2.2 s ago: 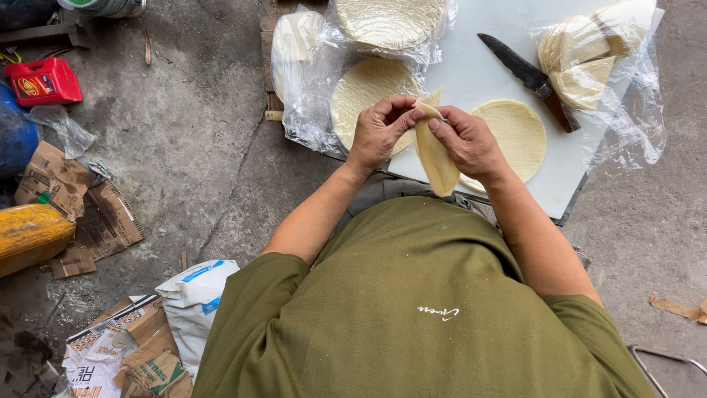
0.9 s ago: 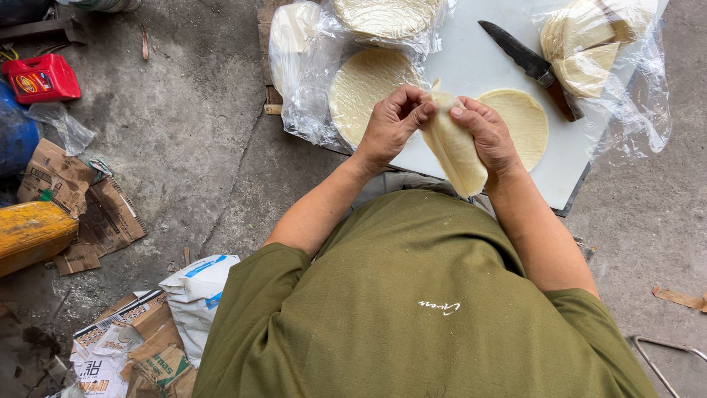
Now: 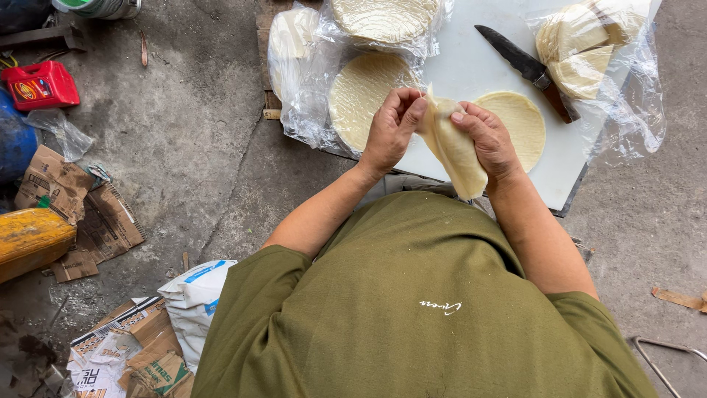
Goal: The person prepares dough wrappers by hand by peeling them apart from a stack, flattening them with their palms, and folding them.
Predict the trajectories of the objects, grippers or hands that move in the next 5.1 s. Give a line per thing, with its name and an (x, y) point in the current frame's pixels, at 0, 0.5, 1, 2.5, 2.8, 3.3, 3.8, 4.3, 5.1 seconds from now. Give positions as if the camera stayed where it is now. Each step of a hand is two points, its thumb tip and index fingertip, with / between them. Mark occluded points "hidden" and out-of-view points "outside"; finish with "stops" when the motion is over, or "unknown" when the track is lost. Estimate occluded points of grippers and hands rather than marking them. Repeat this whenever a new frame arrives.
thin round dough wrapper: (429, 130) (419, 87) (411, 154) (364, 136) (282, 149) (285, 145) (452, 128) (477, 128) (476, 133)
layered round dough wrappers: (456, 146) (427, 92) (442, 141) (474, 116) (501, 92) (367, 98) stops
left hand: (420, 106)/(423, 102) (433, 106)/(429, 104) (418, 95)/(424, 98) (318, 105)/(327, 107) (253, 118)/(259, 116) (257, 119)/(260, 119) (440, 126)/(432, 107) (459, 114)/(459, 112) (435, 153)/(442, 151)
right hand: (456, 115)/(443, 110) (437, 121)/(439, 105) (445, 109)/(439, 114) (529, 81)/(519, 79) (490, 75)/(486, 89) (403, 89)/(408, 81) (512, 97)/(452, 90) (507, 130)/(503, 122) (502, 165)/(492, 153)

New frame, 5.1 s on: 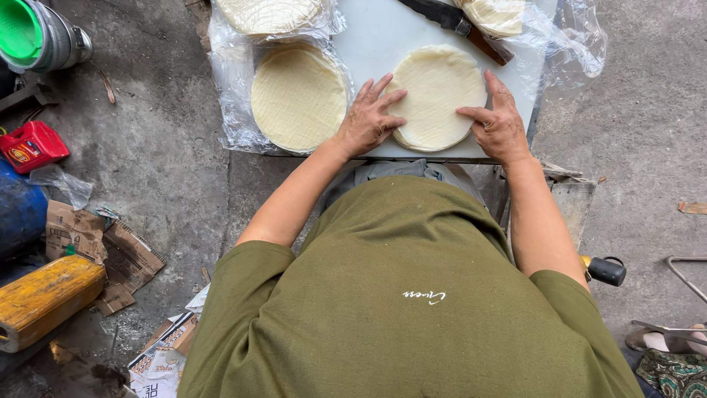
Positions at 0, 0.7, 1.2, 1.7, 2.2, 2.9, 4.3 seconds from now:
thin round dough wrapper: (435, 97) (443, 109) (436, 98) (440, 96) (442, 99) (445, 93) (418, 94)
left hand: (396, 132)/(402, 128) (401, 118)/(401, 115) (396, 91)/(391, 83) (398, 90)/(389, 78) (412, 111)/(413, 93) (429, 127)/(421, 88) (310, 101)/(313, 94)
right hand: (476, 122)/(460, 113) (481, 117)/(478, 114) (472, 91)/(477, 88) (469, 95)/(481, 81) (459, 143)/(443, 137) (466, 164)/(448, 144) (310, 101)/(318, 93)

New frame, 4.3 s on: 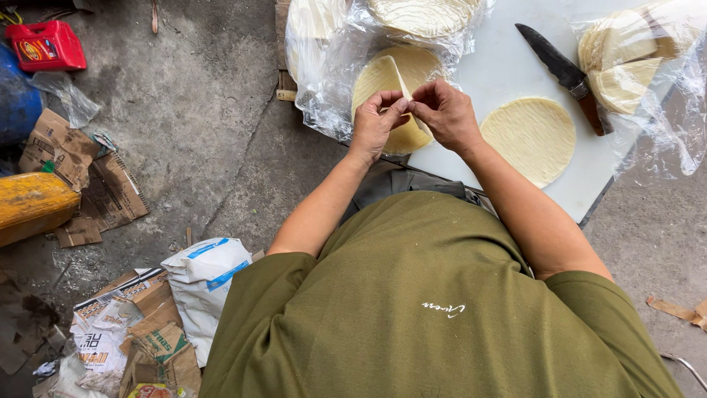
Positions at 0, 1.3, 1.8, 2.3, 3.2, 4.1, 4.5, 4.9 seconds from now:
thin round dough wrapper: hidden hidden hidden (390, 104) (390, 107) (400, 92) (381, 90) (388, 113)
layered round dough wrappers: (389, 99) (386, 98) (391, 99) (386, 105) (387, 109) (411, 96) (417, 91) (418, 109)
left hand: (403, 102)/(404, 96) (399, 108)/(400, 110) (397, 104)/(394, 106) (391, 102)/(393, 103) (403, 105)/(400, 102) (411, 97)/(407, 89) (378, 93)/(386, 85) (385, 98)/(391, 90)
right hand: (409, 104)/(417, 98) (411, 101)/(412, 92) (410, 103)/(407, 95) (411, 94)/(412, 96) (402, 104)/(410, 97) (411, 94)/(419, 89) (439, 88)/(437, 86) (414, 99)/(418, 99)

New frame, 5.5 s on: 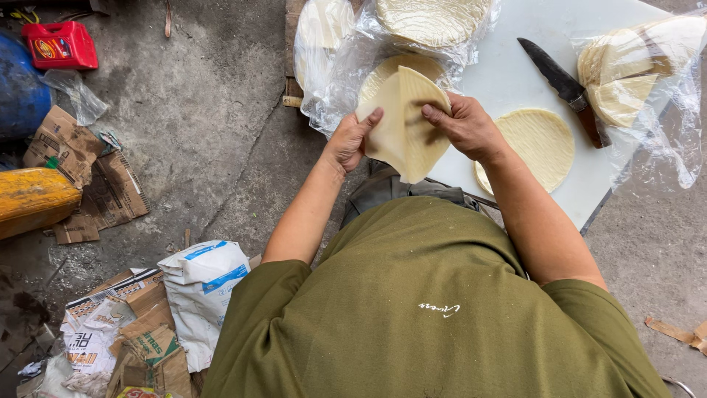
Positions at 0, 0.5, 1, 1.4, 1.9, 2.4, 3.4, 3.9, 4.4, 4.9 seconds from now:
thin round dough wrapper: (386, 124) (339, 122) (319, 125) (312, 126) (309, 125) (287, 117) (506, 153) (538, 152) (532, 152) (528, 154)
layered round dough wrappers: (422, 122) (401, 111) (391, 109) (389, 107) (389, 105) (394, 101) (422, 99) stops
left hand: (376, 109)/(386, 107) (320, 109)/(328, 103) (287, 111)/(293, 106) (277, 110)/(282, 105) (271, 108)/(275, 102) (248, 103)/(253, 96) (473, 108)/(474, 95) (506, 132)/(500, 113) (492, 132)/(486, 117) (485, 135)/(485, 109)
right hand: (426, 109)/(414, 105) (425, 99)/(415, 98) (418, 100)/(409, 102) (418, 98)/(410, 97) (421, 96)/(415, 93) (428, 89)/(426, 87) (503, 156)/(487, 141) (554, 158)/(556, 158) (552, 160)/(553, 163) (544, 164)/(563, 162)

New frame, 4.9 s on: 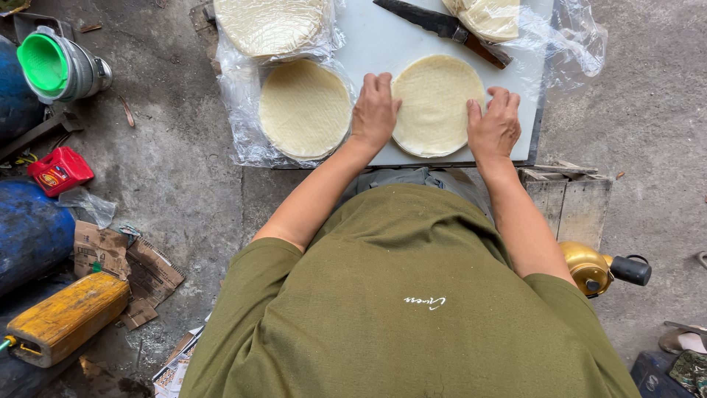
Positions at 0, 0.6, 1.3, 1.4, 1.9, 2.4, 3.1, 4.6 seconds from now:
layered round dough wrappers: (305, 108) (305, 108) (305, 108) (305, 108) (305, 108) (306, 103) (300, 111) (287, 119)
left hand: (400, 103)/(387, 78) (387, 120)/(389, 106) (332, 145)/(315, 130) (310, 140)/(292, 130) (299, 143)/(290, 134) (296, 142)/(289, 135) (301, 135)/(302, 139) (263, 126)/(274, 126)
right hand: (472, 105)/(492, 93) (434, 113)/(443, 84) (346, 97)/(345, 79) (343, 104)/(338, 94) (307, 158)/(308, 141) (309, 142)/(311, 139) (312, 130)/(320, 129) (305, 96)/(309, 96)

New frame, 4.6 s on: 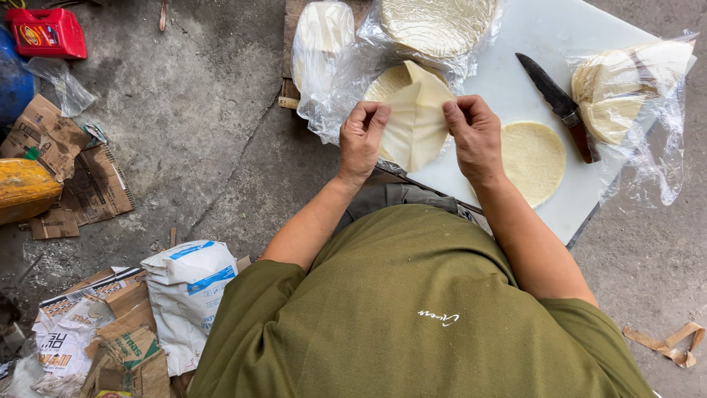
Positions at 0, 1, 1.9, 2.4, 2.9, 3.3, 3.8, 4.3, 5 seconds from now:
layered round dough wrappers: (425, 117) (448, 122) (425, 124) (427, 120) (483, 122) (585, 164) (516, 143) (506, 149) (553, 150)
thin round dough wrapper: (398, 126) (417, 125) (405, 148) (403, 141) (397, 111) (360, 103) (378, 99) (387, 102) (519, 145)
left hand: (388, 109)/(392, 113) (404, 104)/(409, 111) (378, 102)/(390, 105) (381, 102)/(383, 94) (351, 74)/(358, 79) (339, 69)/(342, 71) (352, 72)/(357, 78) (373, 74)/(377, 79) (504, 114)/(504, 126)
right hand: (448, 104)/(444, 105) (469, 107)/(459, 111) (442, 107)/(442, 106) (438, 105)/(428, 99) (523, 109)/(516, 101) (621, 148)/(614, 146) (490, 169)/(487, 162) (475, 181)/(476, 167) (539, 184)/(512, 147)

